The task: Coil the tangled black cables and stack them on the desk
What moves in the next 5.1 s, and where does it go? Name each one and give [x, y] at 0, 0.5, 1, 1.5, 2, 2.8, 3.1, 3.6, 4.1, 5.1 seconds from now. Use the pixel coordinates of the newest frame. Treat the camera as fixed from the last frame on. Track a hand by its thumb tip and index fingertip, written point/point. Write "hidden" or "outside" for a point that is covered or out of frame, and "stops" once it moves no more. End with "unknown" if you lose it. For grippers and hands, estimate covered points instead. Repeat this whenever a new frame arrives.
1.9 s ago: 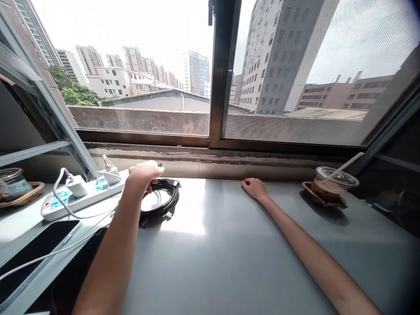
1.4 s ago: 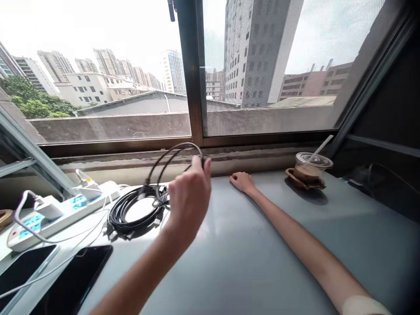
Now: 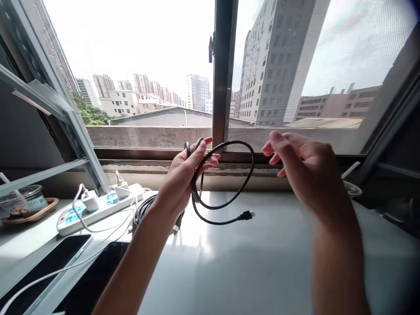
black cable: [220, 179] [224, 175] [262, 146] [248, 169] [231, 168] [222, 166] [244, 180] [237, 189] [229, 167] [221, 170]
left hand: [208, 143]/[215, 141] [185, 133]/[191, 145] [147, 124]/[162, 137] [169, 133]/[181, 168] [188, 158]/[201, 186] [247, 190]/[235, 203] [231, 168]/[213, 137] [217, 160]/[216, 167] [209, 154]/[197, 179] [202, 154]/[187, 173]
right hand: [268, 139]/[261, 157] [279, 127]/[268, 142] [343, 116]/[318, 131] [320, 116]/[289, 120] [248, 149]/[237, 141] [230, 160]/[226, 148] [234, 160]/[229, 150] [239, 170]/[232, 165] [234, 147]/[236, 151] [227, 158]/[227, 143]

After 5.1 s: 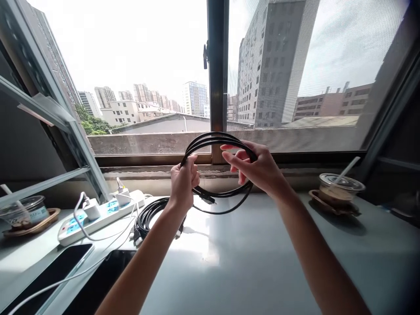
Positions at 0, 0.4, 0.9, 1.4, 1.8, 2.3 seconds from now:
black cable: [220, 170] [242, 168] [235, 155] [231, 167] [226, 173] [223, 172]
left hand: [200, 156]/[186, 175] [225, 174]/[224, 187] [226, 171]/[234, 174] [218, 157]/[216, 163] [224, 157]/[210, 179] [217, 154]/[201, 182]
right hand: [224, 157]/[224, 143] [251, 140]/[239, 138] [255, 142]/[242, 136] [240, 150]/[240, 148] [235, 154]/[234, 155] [233, 155]/[235, 157]

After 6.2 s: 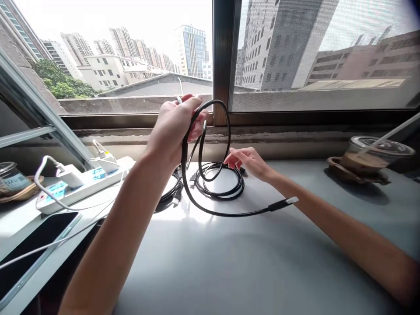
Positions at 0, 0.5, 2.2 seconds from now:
black cable: [210, 162] [193, 148] [223, 142]
left hand: [203, 102]/[197, 102] [234, 109]/[216, 89] [245, 54]/[238, 114]
right hand: [229, 149]/[225, 164] [236, 160]/[239, 170] [209, 140]/[227, 98]

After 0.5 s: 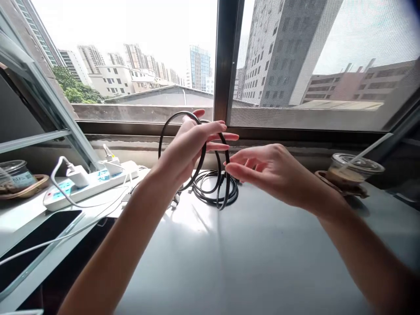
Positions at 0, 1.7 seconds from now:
black cable: [196, 156] [219, 153]
left hand: [229, 128]/[217, 111] [234, 100]/[230, 134]
right hand: [228, 167]/[232, 176] [209, 151]/[223, 122]

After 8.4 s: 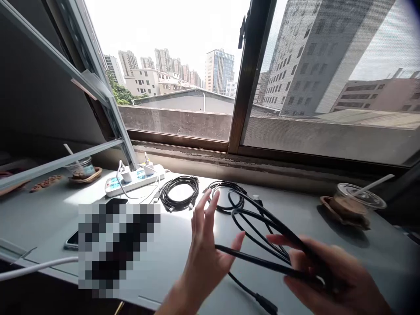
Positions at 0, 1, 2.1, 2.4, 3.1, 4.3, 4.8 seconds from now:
black cable: [266, 241] [252, 183] [240, 150] [238, 146] [240, 159] [226, 161] [223, 164]
left hand: [235, 231]/[219, 194] [232, 153]/[222, 169] [222, 142]/[223, 144] [214, 149]/[219, 147] [236, 161]/[226, 161] [230, 148]/[226, 140] [220, 137]/[202, 154]
right hand: [280, 270]/[271, 236] [263, 162]/[259, 156] [254, 151]/[255, 143] [254, 149]/[260, 143] [248, 158]/[246, 152] [239, 156]/[243, 184] [234, 167]/[241, 141]

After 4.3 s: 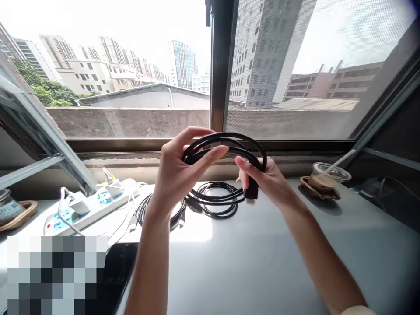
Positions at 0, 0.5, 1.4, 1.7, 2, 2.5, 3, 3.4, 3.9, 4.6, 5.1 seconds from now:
black cable: [224, 168] [215, 169] [210, 172] [208, 168] [216, 176] [218, 181] [222, 180] [213, 171] [214, 173] [219, 176] [218, 193]
left hand: [230, 151]/[220, 140] [207, 136]/[187, 162] [204, 138]/[213, 151] [193, 132]/[204, 147] [226, 143]/[211, 168] [220, 145]/[209, 169] [220, 142]/[199, 178] [198, 139]/[178, 167] [215, 142]/[188, 170] [216, 160]/[202, 171] [208, 188]/[203, 188]
right hand: [238, 159]/[245, 190] [227, 169]/[231, 138] [228, 163]/[226, 141] [231, 162]/[231, 162] [221, 175]/[226, 170] [221, 173]/[223, 169] [224, 173]/[224, 159] [226, 171]/[241, 180] [233, 168]/[238, 162] [232, 159]/[234, 163] [230, 188]/[227, 181]

